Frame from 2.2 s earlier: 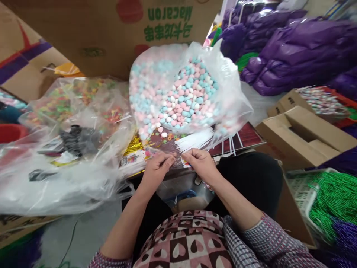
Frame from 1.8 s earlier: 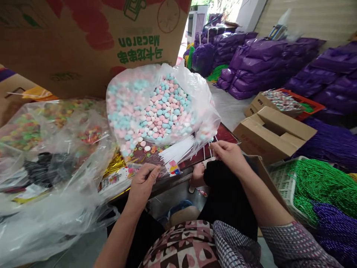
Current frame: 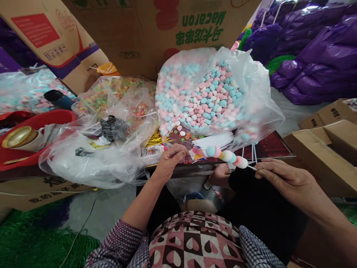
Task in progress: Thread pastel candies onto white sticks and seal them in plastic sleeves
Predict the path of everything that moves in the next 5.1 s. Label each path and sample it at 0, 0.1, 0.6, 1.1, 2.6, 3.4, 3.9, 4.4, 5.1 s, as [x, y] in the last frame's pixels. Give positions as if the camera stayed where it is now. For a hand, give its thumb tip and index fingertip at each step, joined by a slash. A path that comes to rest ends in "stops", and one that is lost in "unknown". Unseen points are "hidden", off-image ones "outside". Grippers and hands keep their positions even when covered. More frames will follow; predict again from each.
clear printed plastic candy sleeve: [191, 155] [192, 155] [192, 157] [191, 158] [201, 165] [195, 157] [195, 156] [199, 163] [191, 158]
pastel candy skewer on a white stick: [228, 157] [229, 156] [225, 157] [221, 158] [197, 129] [219, 118] [231, 120] [187, 138] [216, 120]
left hand: [185, 152]/[188, 155] [186, 153]/[189, 155] [188, 153]/[191, 155] [190, 154]/[191, 156] [194, 158]/[194, 168] [189, 154]/[190, 163] [190, 156]/[188, 165] [195, 163]/[196, 167] [184, 156]/[186, 164]
right hand: [259, 170]/[256, 175] [258, 171]/[255, 177] [257, 170]/[251, 170] [253, 170]/[247, 168] [212, 152]/[211, 154] [218, 149]/[219, 152] [211, 154]/[210, 152] [202, 155]/[200, 154] [217, 152]/[213, 152]

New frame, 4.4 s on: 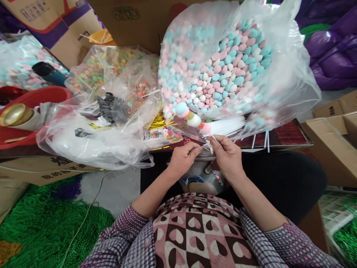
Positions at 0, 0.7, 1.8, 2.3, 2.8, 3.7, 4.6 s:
clear printed plastic candy sleeve: [205, 148] [198, 142] [191, 139] [194, 140] [202, 148] [201, 144] [198, 146]
pastel candy skewer on a white stick: [195, 121] [234, 97] [196, 118] stops
left hand: [201, 148]/[201, 151] [191, 140]/[192, 148] [189, 142]/[190, 141] [191, 144]/[193, 140] [195, 149]/[193, 151] stops
right hand: [210, 139]/[207, 138] [230, 136]/[224, 137] [215, 130]/[208, 130] [255, 138]/[248, 157] [207, 141]/[212, 145] [208, 141]/[209, 145] [205, 147]/[206, 134]

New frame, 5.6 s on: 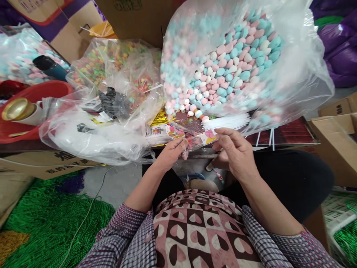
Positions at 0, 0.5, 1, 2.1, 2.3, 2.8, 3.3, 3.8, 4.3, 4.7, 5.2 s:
clear printed plastic candy sleeve: [198, 141] [197, 143] [195, 147] [180, 138] [183, 139] [187, 147] [188, 150] [190, 152] [189, 152] [189, 148] [188, 152]
pastel candy skewer on a white stick: [199, 115] [199, 115] [199, 115] [219, 118] [222, 131] [229, 146] [228, 150] [226, 154] [225, 153] [226, 150] [222, 156]
left hand: [189, 140]/[189, 150] [186, 143]/[188, 152] [190, 145]/[189, 152] [174, 141]/[175, 148] [176, 141]/[176, 148] [178, 143]/[179, 152] [182, 145]/[182, 154] [184, 147]/[183, 153] [183, 148]/[180, 154] [182, 147]/[179, 153] [181, 146]/[182, 150]
right hand: [219, 136]/[215, 135] [212, 149]/[211, 138] [199, 156]/[190, 150] [245, 138]/[243, 138] [252, 149]/[249, 148] [262, 159]/[263, 165] [262, 160]/[257, 163] [258, 162]/[263, 172] [255, 164]/[255, 166] [257, 163]/[256, 167] [252, 164]/[255, 173]

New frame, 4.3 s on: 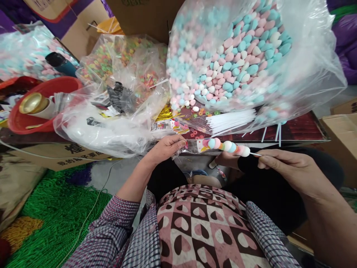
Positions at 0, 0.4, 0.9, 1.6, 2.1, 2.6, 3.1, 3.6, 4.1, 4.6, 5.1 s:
clear printed plastic candy sleeve: [193, 146] [193, 142] [192, 146] [194, 146] [194, 137] [188, 116] [189, 116] [191, 119] [191, 124] [186, 127] [208, 114]
pastel candy skewer on a white stick: [229, 147] [230, 144] [226, 150] [217, 151] [206, 141] [190, 117] [191, 119] [193, 121] [192, 128] [189, 130] [209, 117]
left hand: [187, 141]/[184, 148] [186, 140]/[183, 147] [186, 140]/[186, 144] [187, 143]/[185, 148] [188, 130]/[188, 129] [149, 99]/[187, 89] [192, 109]/[196, 115] [194, 116]/[200, 117] [199, 120]/[202, 126] [189, 113]/[191, 115] [198, 125]/[197, 127]
right hand: [260, 158]/[260, 161] [262, 157]/[261, 162] [256, 158]/[259, 167] [245, 157]/[241, 156] [232, 152]/[230, 156] [212, 140]/[207, 145] [208, 145]/[202, 145] [206, 148]/[200, 150] [201, 150]/[197, 155] [201, 149]/[197, 149] [211, 144]/[207, 141]

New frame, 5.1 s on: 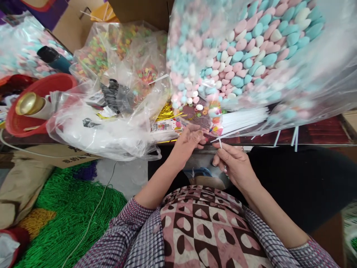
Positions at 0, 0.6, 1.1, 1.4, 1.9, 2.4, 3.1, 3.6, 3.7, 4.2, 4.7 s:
clear printed plastic candy sleeve: [214, 115] [206, 117] [197, 126] [207, 120] [204, 121] [202, 123] [201, 124] [209, 122] [211, 122] [207, 119] [206, 124]
pastel candy skewer on a white stick: [215, 121] [207, 121] [200, 130] [209, 123] [205, 125] [204, 126] [202, 126] [210, 124] [212, 125] [208, 122] [206, 128]
left hand: [203, 129]/[201, 130] [204, 133]/[204, 132] [207, 146]/[207, 148] [213, 144]/[205, 140] [213, 143]/[204, 139] [207, 142]/[205, 145] [209, 130]/[214, 129] [221, 138]/[221, 146] [221, 139]/[222, 144] [222, 137]/[223, 134] [216, 141]/[215, 147]
right hand: [217, 150]/[212, 145] [215, 150]/[210, 145] [213, 148]/[207, 146] [218, 147]/[210, 148] [214, 151]/[207, 144] [217, 149]/[209, 147] [216, 149]/[210, 153] [214, 151]/[208, 156] [214, 152]/[209, 157] [215, 153]/[210, 161] [219, 155]/[215, 158]

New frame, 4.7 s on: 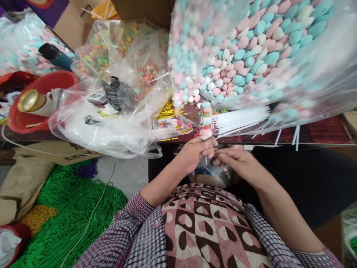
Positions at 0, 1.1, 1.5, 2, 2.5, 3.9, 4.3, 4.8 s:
clear printed plastic candy sleeve: [206, 122] [230, 133] [198, 119] [196, 115] [174, 111] [188, 113] [198, 115] [207, 119]
pastel candy skewer on a white stick: [206, 126] [229, 134] [197, 122] [195, 119] [174, 114] [187, 116] [197, 118] [206, 122]
gold twist tie: hidden hidden hidden hidden hidden [186, 129] [194, 132] [200, 140]
left hand: [217, 139]/[215, 145] [222, 145]/[215, 151] [200, 128]/[201, 140] [197, 126]/[199, 138] [177, 123]/[182, 136] [186, 124]/[186, 134] [191, 126]/[193, 140] [199, 133]/[198, 150]
right hand: [219, 153]/[215, 156] [219, 138]/[222, 132] [240, 118]/[236, 117] [239, 114]/[236, 114] [187, 117]/[186, 119] [192, 131]/[190, 133] [193, 132]/[197, 138] [199, 137]/[200, 135]

